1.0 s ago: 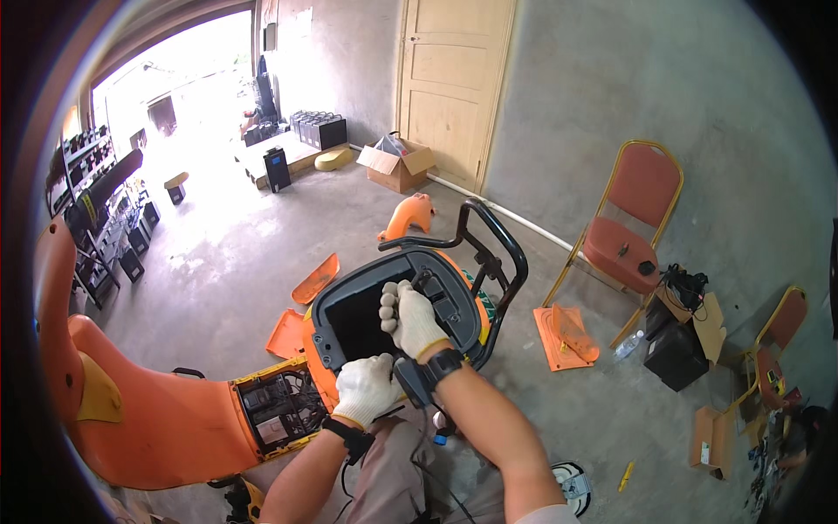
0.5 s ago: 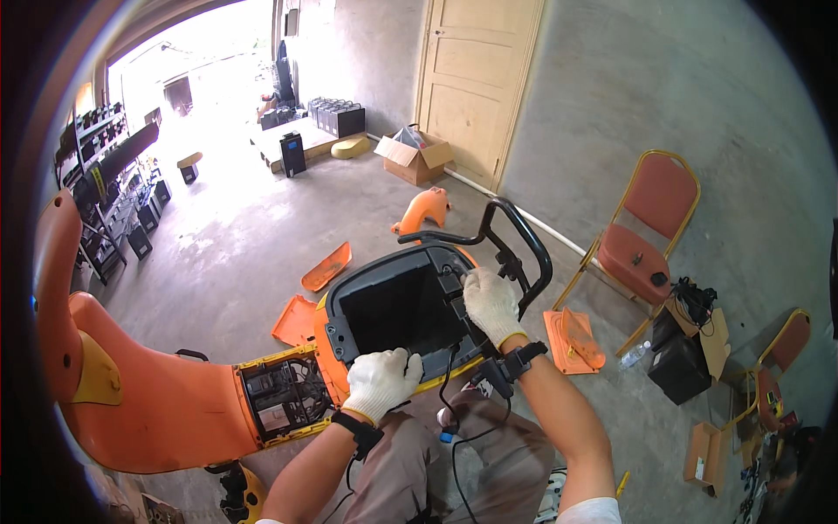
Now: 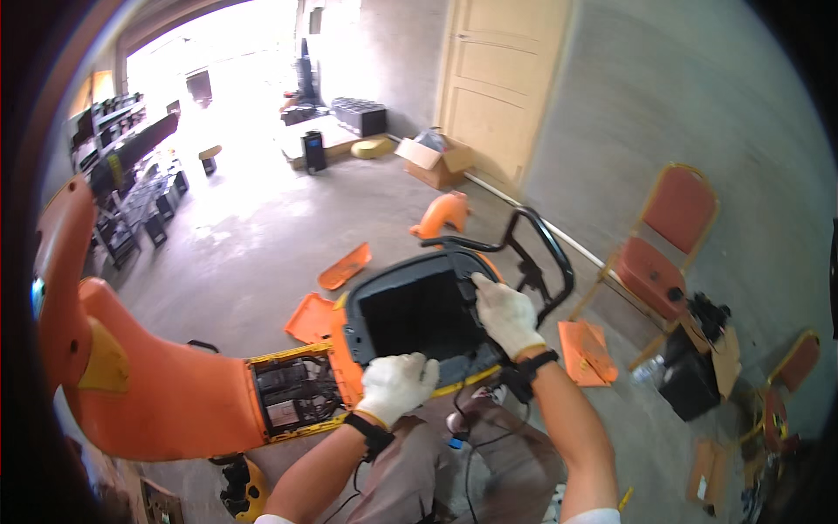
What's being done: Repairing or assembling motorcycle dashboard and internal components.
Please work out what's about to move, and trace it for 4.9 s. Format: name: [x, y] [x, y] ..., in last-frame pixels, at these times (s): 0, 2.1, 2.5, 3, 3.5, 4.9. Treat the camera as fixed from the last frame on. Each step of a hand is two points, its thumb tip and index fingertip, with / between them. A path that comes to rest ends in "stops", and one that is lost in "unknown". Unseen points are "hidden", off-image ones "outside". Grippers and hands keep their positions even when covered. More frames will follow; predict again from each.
right hand: [482, 294]/[479, 279] [441, 284]/[437, 286] [469, 279]/[459, 288] [485, 282]/[478, 274] [482, 298]/[478, 280] [464, 290]/[454, 300]

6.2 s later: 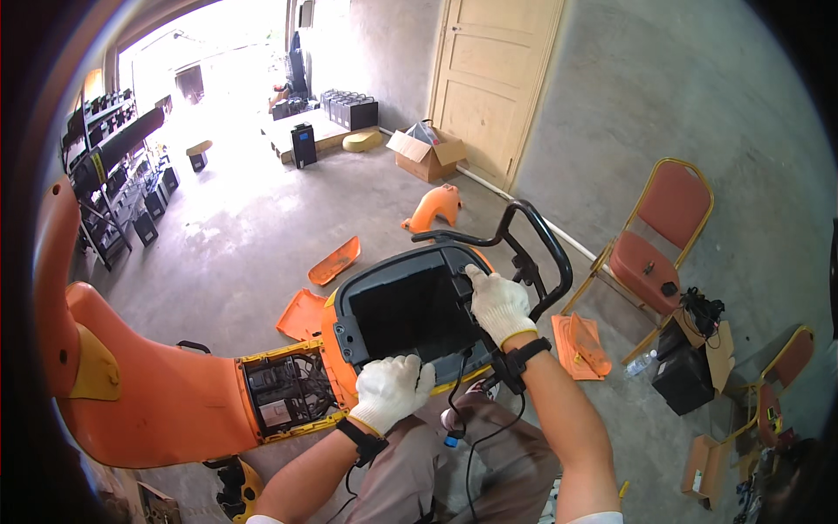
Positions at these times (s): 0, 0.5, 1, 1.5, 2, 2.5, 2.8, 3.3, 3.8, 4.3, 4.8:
left hand: [428, 368]/[410, 376] [429, 369]/[410, 378] [431, 368]/[412, 378] [434, 368]/[414, 378] [430, 368]/[410, 377] [429, 368]/[410, 377] [429, 369]/[410, 378] [431, 370]/[412, 379] [429, 369]/[411, 378] [438, 373]/[410, 378] [455, 389]/[417, 378]
right hand: [480, 285]/[474, 271] [482, 284]/[480, 271] [478, 281]/[492, 286] [474, 283]/[486, 290] [474, 281]/[485, 290] [481, 273]/[492, 285] [481, 272]/[492, 281] [488, 280]/[485, 293] [478, 288]/[475, 305] [476, 294]/[474, 308] [481, 296]/[481, 309]

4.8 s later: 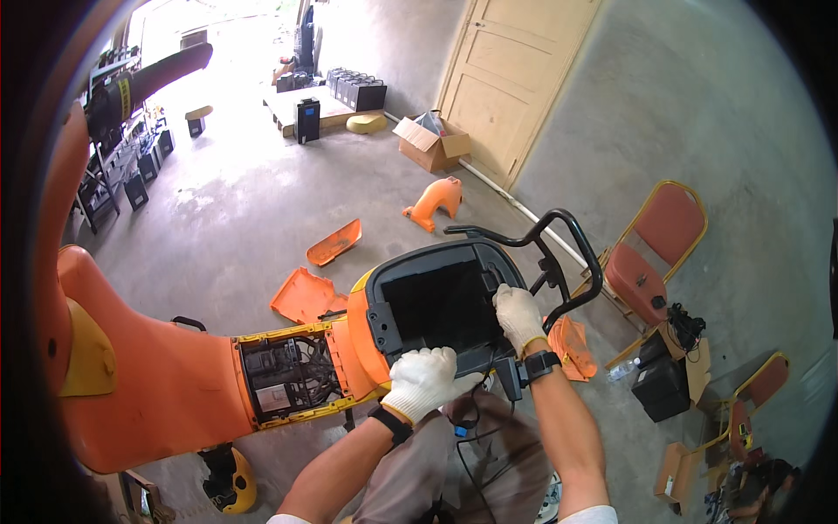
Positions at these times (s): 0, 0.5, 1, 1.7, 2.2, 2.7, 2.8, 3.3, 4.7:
right hand: [500, 292]/[497, 305] [494, 293]/[484, 301] [515, 274]/[505, 283] [504, 275]/[509, 290] [501, 286]/[510, 303] [506, 288]/[514, 309] [506, 287]/[515, 308] [502, 288]/[508, 310] [511, 278]/[517, 291]

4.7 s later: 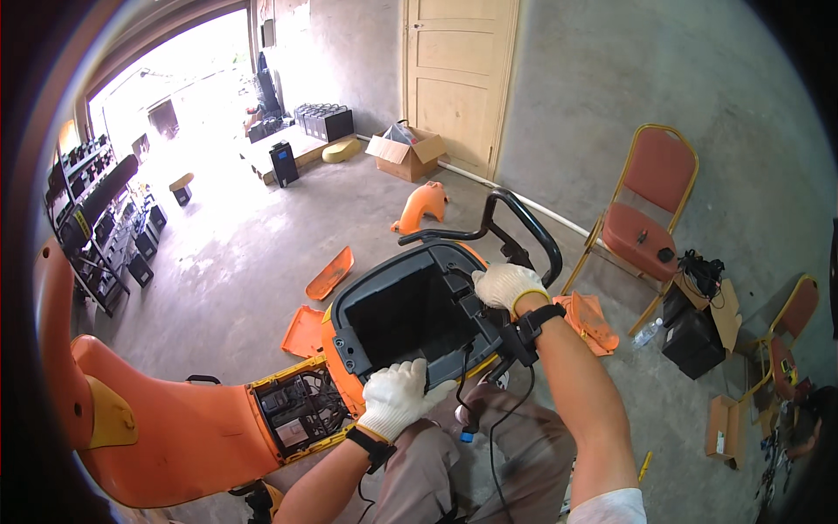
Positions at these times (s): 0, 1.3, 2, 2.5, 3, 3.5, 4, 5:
right hand: [478, 273]/[492, 284] [474, 288]/[481, 299] [470, 284]/[476, 301] [471, 275]/[470, 266] [474, 283]/[465, 269] [456, 298]/[480, 278] [458, 303]/[488, 281] [455, 296]/[482, 286]

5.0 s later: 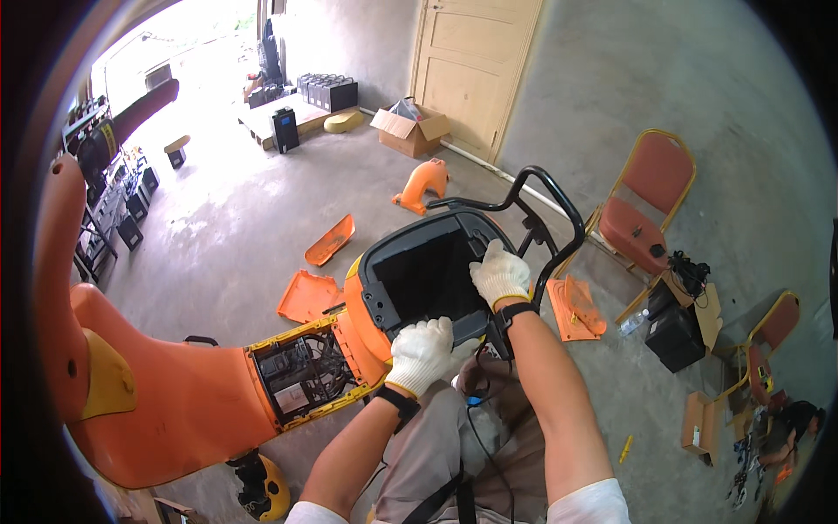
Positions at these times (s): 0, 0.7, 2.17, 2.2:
right hand: [473, 263]/[498, 256] [492, 239]/[501, 248] stops

